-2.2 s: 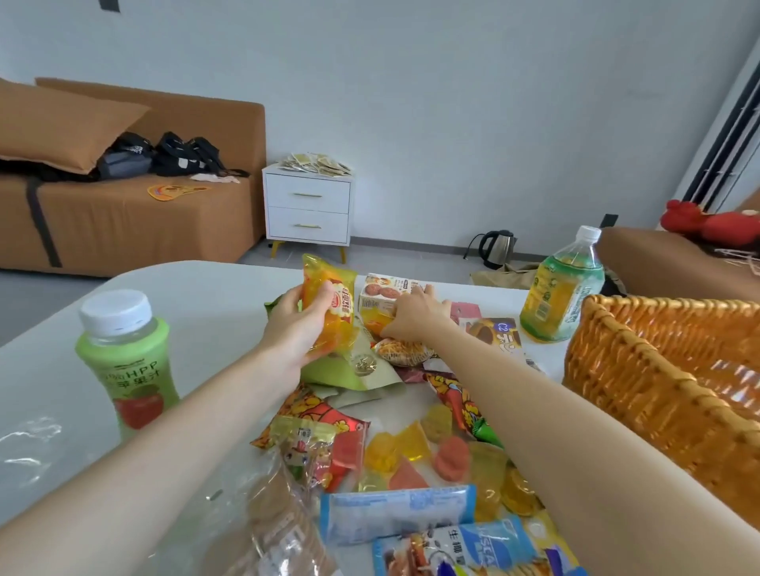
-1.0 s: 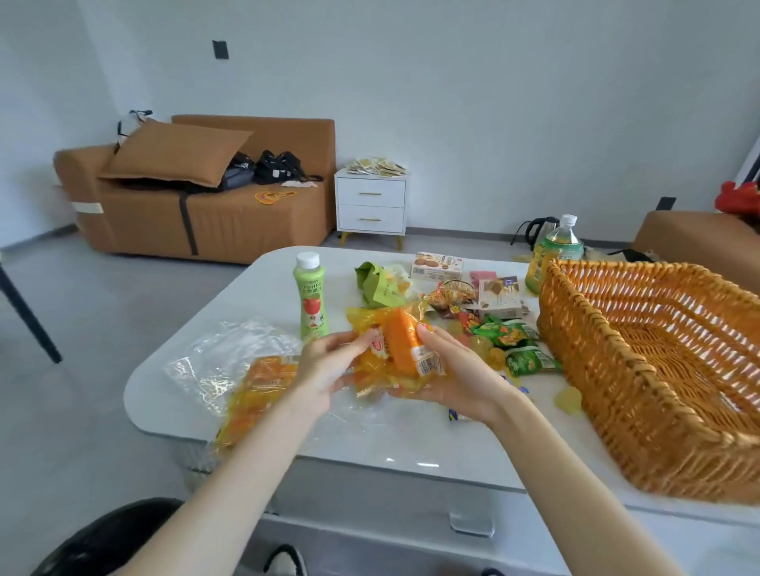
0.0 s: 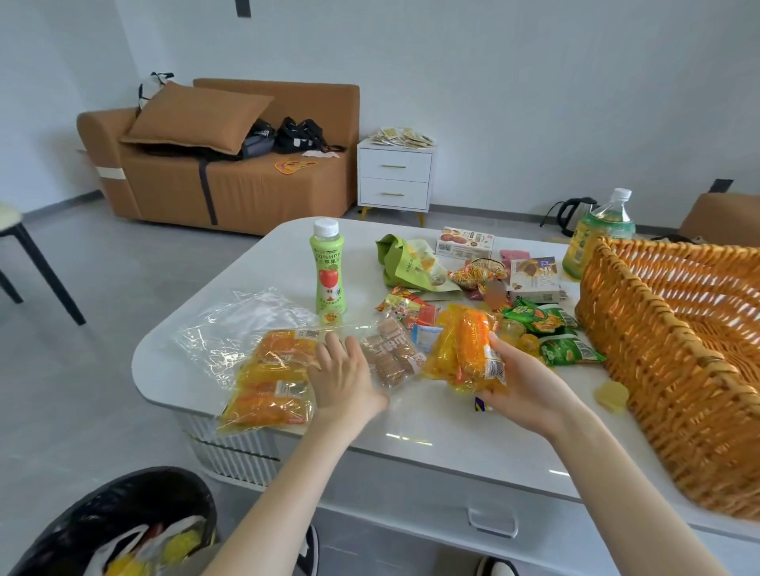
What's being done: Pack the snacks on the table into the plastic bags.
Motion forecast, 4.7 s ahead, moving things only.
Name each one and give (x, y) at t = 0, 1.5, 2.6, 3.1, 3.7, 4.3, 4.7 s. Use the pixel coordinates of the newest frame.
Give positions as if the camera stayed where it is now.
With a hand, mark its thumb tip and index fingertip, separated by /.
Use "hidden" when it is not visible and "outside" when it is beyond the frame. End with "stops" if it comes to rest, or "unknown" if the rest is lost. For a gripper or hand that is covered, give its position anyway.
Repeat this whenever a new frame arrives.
yellow wrapped snack cake: (445, 348) (382, 380) (363, 396) (363, 396) (370, 382) (344, 389) (349, 392)
orange wrapped snack cake: (475, 347) (396, 336) (451, 358) (448, 366) (448, 366) (448, 366) (452, 384)
clear plastic bag with orange snacks: (285, 380) (287, 386) (306, 390) (293, 393) (290, 391) (295, 391) (312, 398)
left hand: (384, 390)/(350, 344) (301, 365)/(267, 336) (298, 362)/(280, 332) (299, 361)/(281, 331) (301, 361)/(281, 332) (299, 361)/(284, 334) (329, 348)/(311, 328)
right hand: (483, 334)/(458, 335) (409, 330)/(393, 334) (449, 349)/(464, 321) (392, 384)/(387, 379) (383, 369)/(398, 380) (354, 376)/(365, 401) (445, 348)/(453, 336)

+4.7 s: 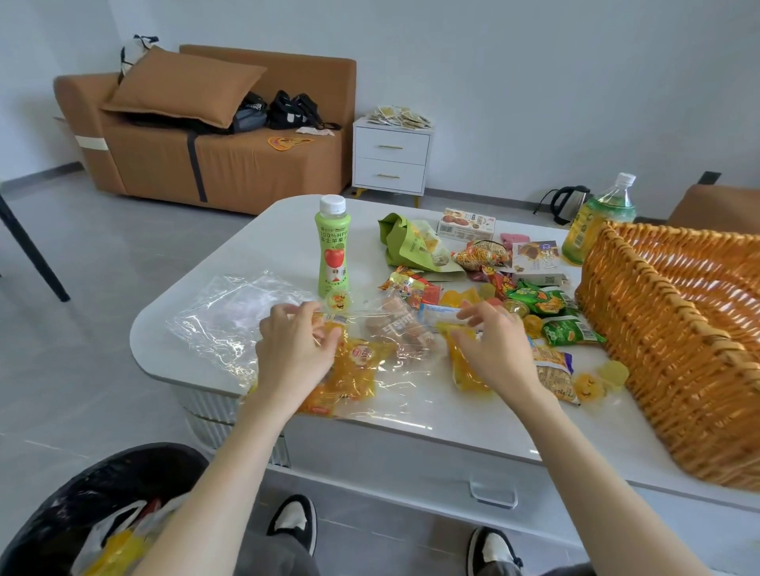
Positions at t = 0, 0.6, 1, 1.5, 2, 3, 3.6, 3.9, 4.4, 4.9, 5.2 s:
yellow wrapped snack cake: (357, 368) (345, 368) (336, 367) (326, 367) (342, 367) (376, 379) (376, 384) (377, 386) (374, 379) (369, 374) (381, 382)
orange wrapped snack cake: (464, 360) (465, 325) (425, 361) (383, 341) (381, 332) (364, 348) (356, 353) (352, 339) (346, 337) (349, 338) hidden
clear plastic bag with orange snacks: (336, 368) (310, 363) (299, 363) (307, 361) (311, 357) (339, 362) (340, 362) (339, 361) (339, 362) (338, 361) (344, 355)
left hand: (339, 324)/(319, 303) (396, 348)/(376, 348) (380, 340)/(376, 345) (276, 315)/(271, 311) (303, 336)/(280, 314) (307, 325)/(299, 308) (305, 327)/(301, 307) (298, 324)/(299, 306) (332, 309)/(313, 296) (341, 316)/(320, 295) (393, 338)/(385, 301)
right hand: (454, 325)/(462, 314) (481, 324)/(483, 326) (426, 341)/(431, 346) (400, 320)/(386, 334) (400, 324)/(395, 329) (385, 333)/(392, 341) (383, 343)/(391, 351) (381, 337)/(387, 350) (380, 334)/(375, 341) (383, 373)/(383, 377) (434, 323)/(441, 303)

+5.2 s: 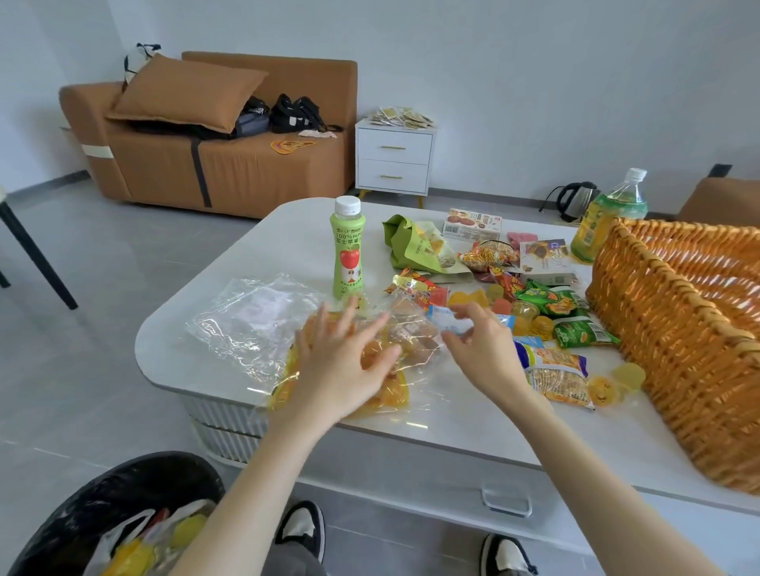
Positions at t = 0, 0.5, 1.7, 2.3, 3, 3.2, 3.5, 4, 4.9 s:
yellow wrapped snack cake: (389, 390) hidden (370, 395) (330, 408) (302, 415) (302, 414) (298, 422) (290, 418) hidden
orange wrapped snack cake: hidden hidden (338, 351) (314, 356) (298, 364) (294, 361) (296, 368) (290, 363) (290, 363)
clear plastic bag with orange snacks: (350, 362) (340, 366) (331, 369) (305, 376) (292, 382) (287, 382) (292, 384) (288, 379) (288, 378)
left hand: (400, 344)/(391, 305) (415, 431)/(411, 396) (365, 453)/(368, 449) (305, 460)/(298, 460) (247, 446)/(238, 462) (259, 458)/(262, 464) (246, 441)/(234, 457) (237, 437)/(228, 444) (297, 406)/(289, 416)
right hand: (442, 326)/(449, 306) (423, 329)/(431, 326) (450, 366)/(445, 351) (426, 403)/(386, 350) (384, 410)/(377, 404) (379, 408)/(378, 404) (379, 399)/(391, 402) (359, 387)/(387, 398) (313, 405)/(340, 402)

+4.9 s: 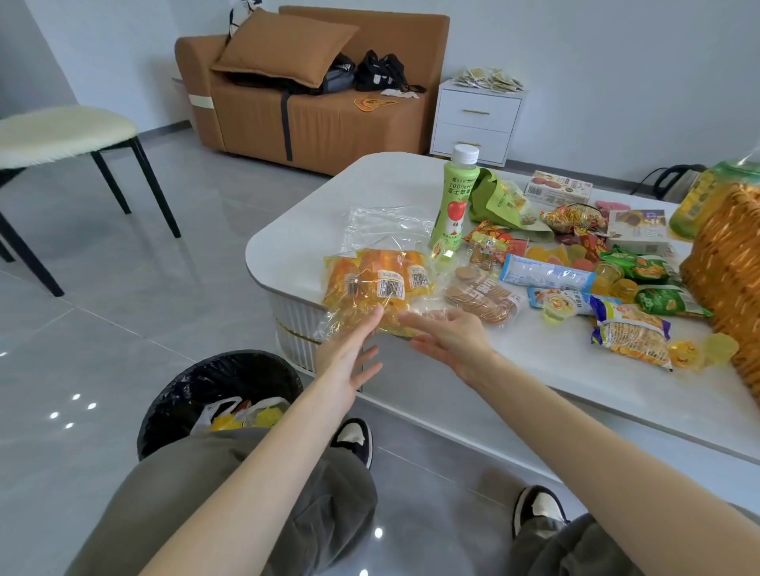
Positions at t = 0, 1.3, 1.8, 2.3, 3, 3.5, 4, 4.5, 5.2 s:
clear plastic bag with orange snacks: (378, 289) (382, 288) (481, 224) (573, 231) (567, 269) (627, 264) (551, 238) (517, 234) (736, 167)
empty clear plastic bag: (386, 229) (386, 229) (432, 275) (483, 326) (465, 326) (437, 285) (397, 281) (399, 301) (387, 271)
left hand: (385, 310)/(372, 324) (368, 344)/(367, 332) (494, 273)/(462, 178) (596, 210)/(575, 184) (563, 333)/(503, 250) (462, 260)/(466, 258) (349, 208)/(327, 212) (380, 266)/(378, 246) (624, 197)/(625, 175)
right hand: (398, 313)/(419, 318) (431, 298)/(436, 297) (569, 208)/(567, 204) (715, 183)/(703, 198) (645, 201)/(647, 200) (736, 193)/(725, 201) (641, 159)/(633, 184) (576, 156)/(575, 166) outside

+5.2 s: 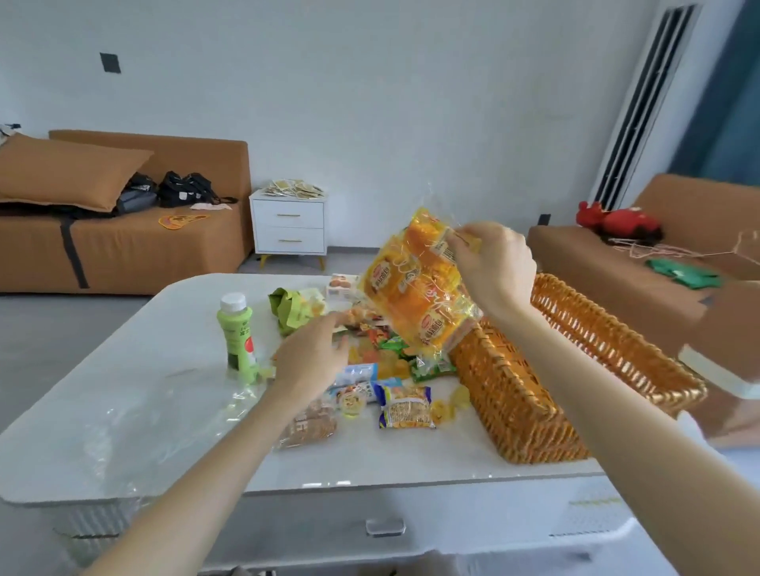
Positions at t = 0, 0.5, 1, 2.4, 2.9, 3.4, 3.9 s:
clear plastic bag with orange snacks: (419, 283) (530, 289) (530, 340) (551, 310) stops
empty clear plastic bag: (172, 422) (172, 422) (172, 422) (172, 422) (172, 422) (173, 433) (191, 428)
brown snack in clear wrapper: (309, 424) (309, 424) (309, 424) (309, 424) (309, 424) (289, 422) (318, 406)
left hand: (347, 329)/(348, 310) (500, 325)/(483, 296) (474, 333)/(477, 297) (427, 295)/(423, 273) (274, 413)/(277, 382) (247, 445)/(251, 415) (234, 432)/(226, 391)
right hand: (453, 226)/(455, 231) (565, 238)/(561, 245) (538, 302)/(546, 279) (500, 271)/(495, 247) (361, 383)/(354, 369) (314, 433)/(298, 410) (340, 386)/(327, 371)

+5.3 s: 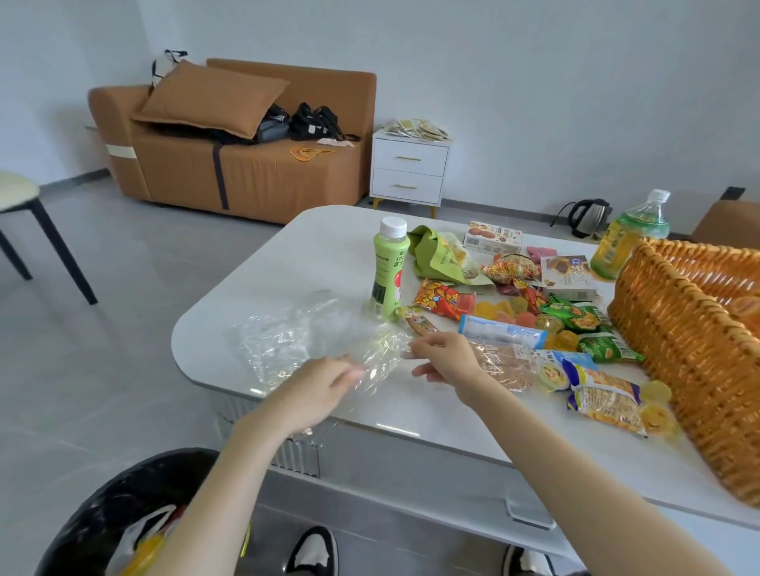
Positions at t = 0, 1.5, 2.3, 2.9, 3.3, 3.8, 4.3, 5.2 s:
empty clear plastic bag: (327, 350) (398, 369) (342, 322) (244, 286) (268, 292) (390, 331) (409, 331) (421, 357)
left hand: (360, 371)/(366, 354) (275, 332)/(275, 339) (233, 309)/(251, 310) (164, 312)/(184, 320) (195, 296)/(212, 306) (347, 325)/(346, 319) (378, 309)/(364, 303) (389, 318)/(377, 312)
right hand: (412, 345)/(409, 347) (535, 331)/(526, 349) (504, 350)/(497, 348) (319, 346)/(312, 343) (372, 298)/(354, 319) (482, 319)/(471, 331) (525, 340)/(518, 337) (517, 352)/(504, 343)

